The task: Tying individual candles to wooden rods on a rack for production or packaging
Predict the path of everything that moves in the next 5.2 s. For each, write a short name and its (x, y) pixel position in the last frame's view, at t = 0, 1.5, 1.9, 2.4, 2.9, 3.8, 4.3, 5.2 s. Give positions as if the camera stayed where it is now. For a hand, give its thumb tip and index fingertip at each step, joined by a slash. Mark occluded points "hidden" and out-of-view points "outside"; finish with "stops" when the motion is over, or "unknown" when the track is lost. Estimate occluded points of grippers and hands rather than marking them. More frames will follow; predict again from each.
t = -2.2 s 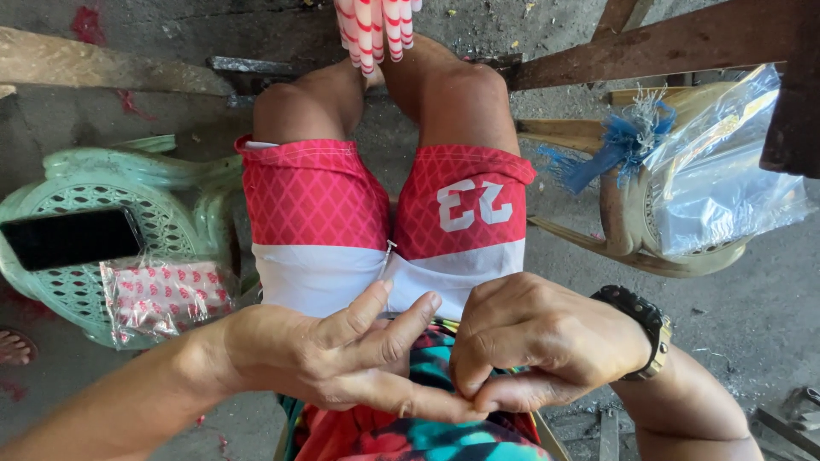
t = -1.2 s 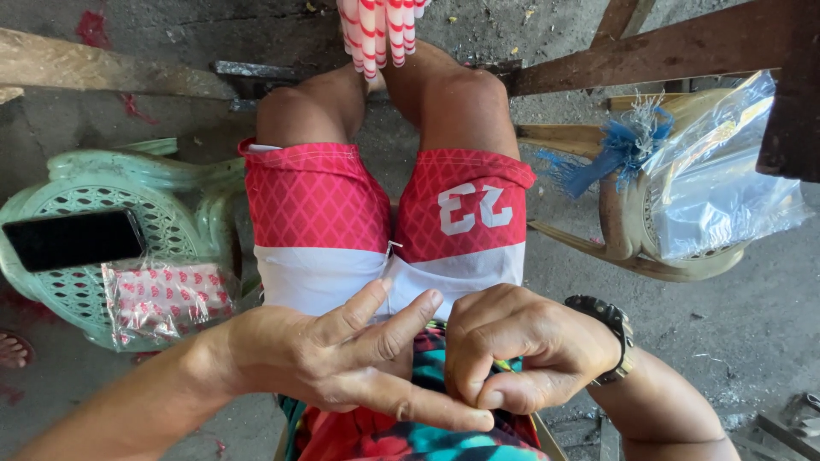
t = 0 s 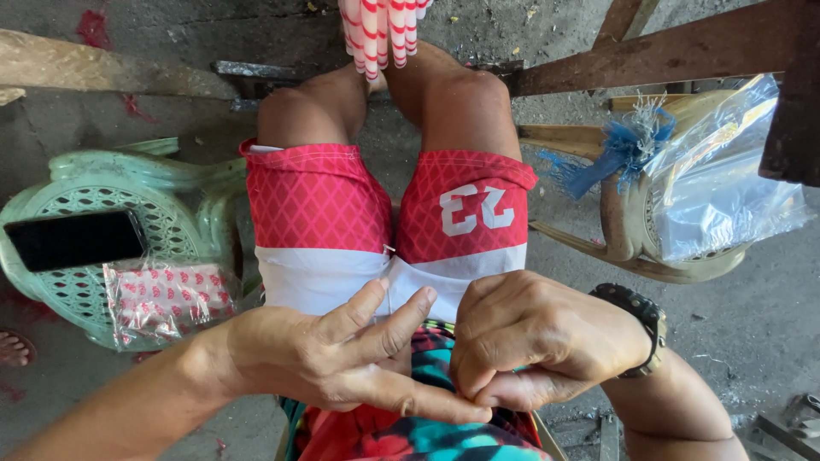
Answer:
bundle of red-and-white striped candles: (382, 31) (382, 31) outside outside (270, 8) outside outside outside
left hand: (414, 360)/(479, 409) outside outside outside outside outside outside outside
right hand: (494, 400)/(472, 402) outside outside outside outside outside outside outside

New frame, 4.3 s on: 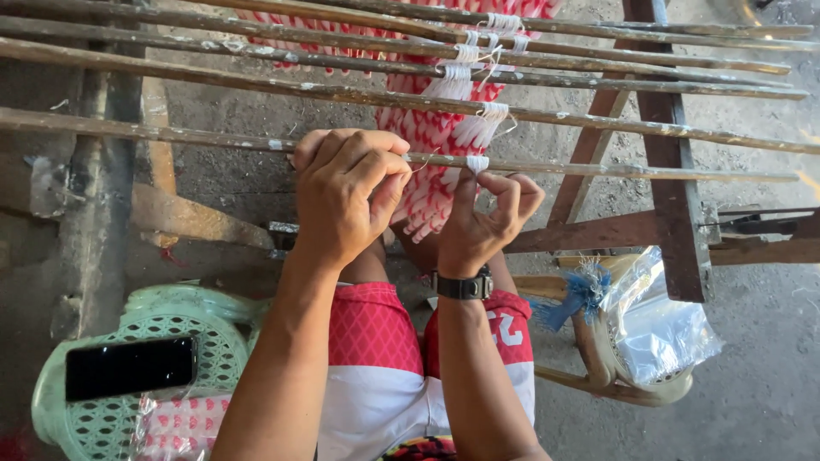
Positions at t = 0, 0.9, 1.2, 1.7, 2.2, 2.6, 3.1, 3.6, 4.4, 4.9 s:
long wooden rod: (410, 158) (391, 153) (392, 151) (428, 152) (394, 156) stops
bundle of red-and-white striped candles: (429, 199) (422, 205) (425, 200) (400, 187) (400, 187) (402, 198) (404, 201) (390, 208) (390, 211) (424, 192)
thin white string: (420, 164) (387, 174) (390, 150) (396, 106) (393, 108) (396, 107) (393, 107) (384, 104) (377, 106) hidden
left hand: (406, 166)/(399, 177) (378, 200)/(384, 197) (386, 195)/(393, 193) (382, 108)/(376, 122) (374, 106)/(371, 116) (383, 105)/(372, 119) (380, 108)/(369, 121) (370, 105)/(359, 122) (362, 108)/(355, 123) (396, 200)/(396, 203)
right hand: (471, 169)/(481, 185) (466, 173)/(475, 184) (464, 173)/(474, 185) (464, 168)/(485, 166) (469, 182)/(488, 183) (454, 170)/(476, 173) (466, 169)/(471, 173) (465, 171)/(466, 181) (463, 178)/(466, 186) (469, 179)/(478, 184)

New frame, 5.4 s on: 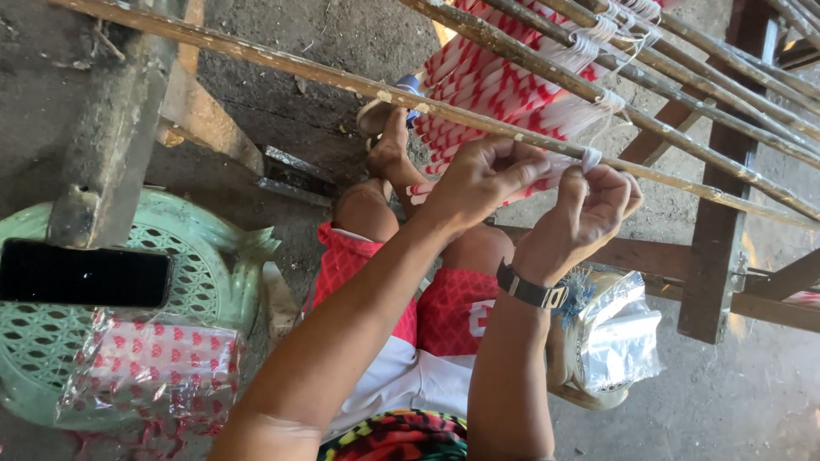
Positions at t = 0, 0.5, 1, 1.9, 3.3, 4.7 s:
bundle of red-and-white striped candles: (532, 182) (537, 181) (448, 189) (565, 177) (555, 203) (580, 218)
thin white string: hidden hidden hidden hidden (573, 176) (640, 207)
left hand: (540, 166)/(544, 169) (559, 163)/(556, 167) (558, 157)/(549, 165) (575, 148)/(566, 142) (572, 156)/(573, 154) (569, 184)/(562, 184)
right hand: (577, 172)/(586, 176) (575, 173)/(585, 176) (578, 169)/(584, 173) (594, 162)/(598, 144) (597, 161)/(589, 162) (681, 246)/(654, 249)

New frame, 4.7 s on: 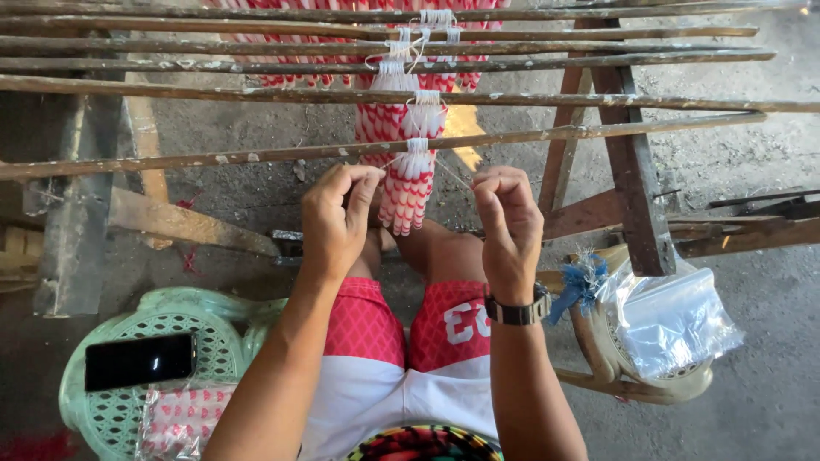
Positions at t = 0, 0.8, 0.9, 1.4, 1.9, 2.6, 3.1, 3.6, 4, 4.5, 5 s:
bundle of red-and-white striped candles: (407, 195) (416, 195) (413, 196) (417, 182) (423, 188) stops
thin white string: (442, 168) (435, 141) (435, 132) (427, 99) (444, 91) (469, 90) (469, 90) (463, 87) stops
left hand: (374, 171)/(381, 174) (424, 137)/(425, 134) (425, 124)/(424, 125) (434, 91)/(428, 77) (453, 104)/(444, 103) (475, 91)/(469, 103) (480, 96)/(474, 107) (471, 95)/(462, 102) (466, 99)/(458, 100) (461, 105)/(452, 102) (462, 96)/(458, 99)
right hand: (481, 186)/(475, 197) (426, 139)/(417, 133) (419, 144)/(416, 142) (425, 119)/(425, 123) (455, 89)/(448, 97) (478, 86)/(465, 81) (480, 88)/(468, 80) (474, 86)/(462, 78) (476, 83)/(463, 86) (480, 81)/(464, 85) (477, 86)/(462, 92)

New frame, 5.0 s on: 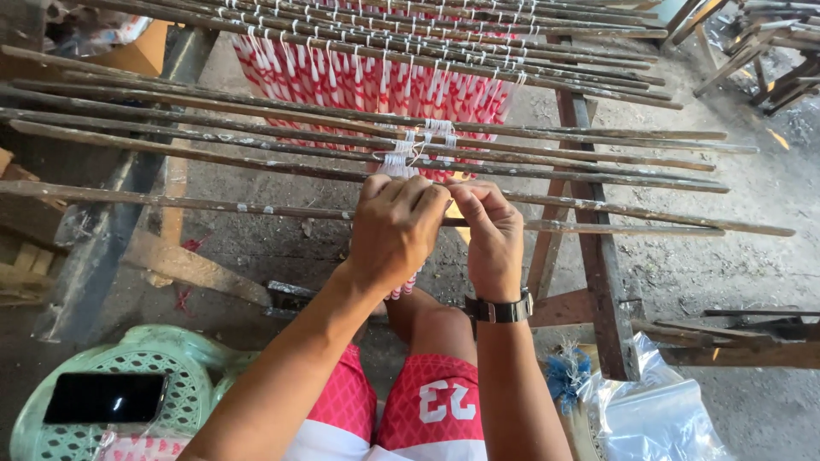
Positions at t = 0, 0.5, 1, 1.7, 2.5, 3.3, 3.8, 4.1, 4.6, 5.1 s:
thin white string: (447, 187) (438, 198) (405, 255) (399, 276) (417, 259) (431, 255) stops
left hand: (447, 197)/(444, 199) (418, 213)/(417, 225) (401, 275)/(403, 280) (386, 285)/(391, 293) (408, 260)/(411, 265) (432, 252)/(426, 247) (432, 253)/(429, 252) (429, 254)/(425, 255) (431, 249)/(431, 255) (428, 245)/(430, 256)
right hand: (461, 190)/(449, 192) (448, 200)/(435, 183) (480, 265)/(463, 265) (408, 274)/(398, 281) (420, 267)/(417, 273) (438, 262)/(435, 267) (439, 261)/(437, 266) (444, 259)/(443, 259) (442, 254)/(451, 255) (436, 263)/(439, 257)

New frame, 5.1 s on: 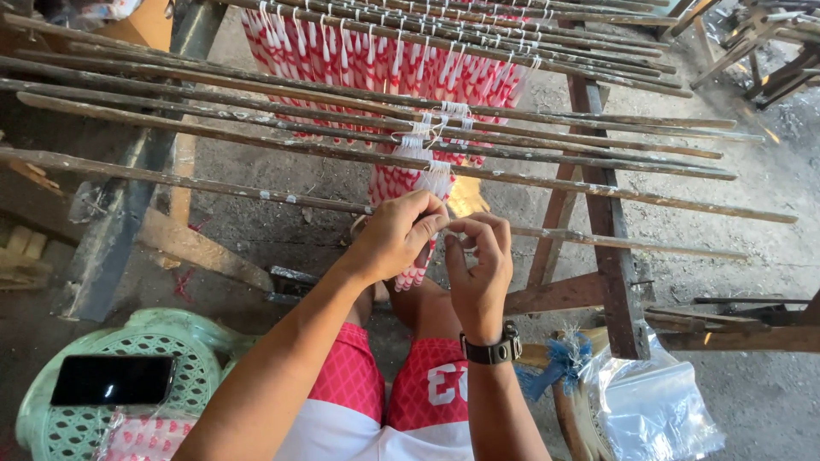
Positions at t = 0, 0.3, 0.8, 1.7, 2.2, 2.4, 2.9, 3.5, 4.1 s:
long wooden rod: (359, 209) (359, 209) (359, 209) (359, 209) (359, 209) (370, 226) (375, 223) (370, 172) (398, 155)
bundle of red-and-white striped candles: (413, 269) (413, 269) (413, 269) (413, 269) (413, 269) (424, 244) (412, 259) (398, 228) (403, 220)
thin white string: (445, 227) (442, 230) (447, 227) (458, 241) hidden hidden hidden hidden hidden
wooden rod with a row of striped candles: (404, 36) (404, 36) (404, 36) (404, 36) (404, 36) (404, 36) (404, 36) (404, 36) (420, 12)
left hand: (442, 216)/(445, 227) (441, 214)/(445, 224) (443, 215)/(446, 224) (445, 246)/(461, 237) (444, 267)/(447, 267) (443, 282)/(440, 290) (362, 214)/(354, 210) (362, 166)/(345, 139) (366, 37)/(352, 7)
right hand: (450, 234)/(454, 227) (447, 234)/(452, 228) (449, 229)/(453, 229) (464, 243)/(463, 248) (466, 253)/(461, 250) (453, 244)/(448, 221) (434, 239)/(436, 218) (411, 191)/(407, 164) (523, 129)/(549, 106)

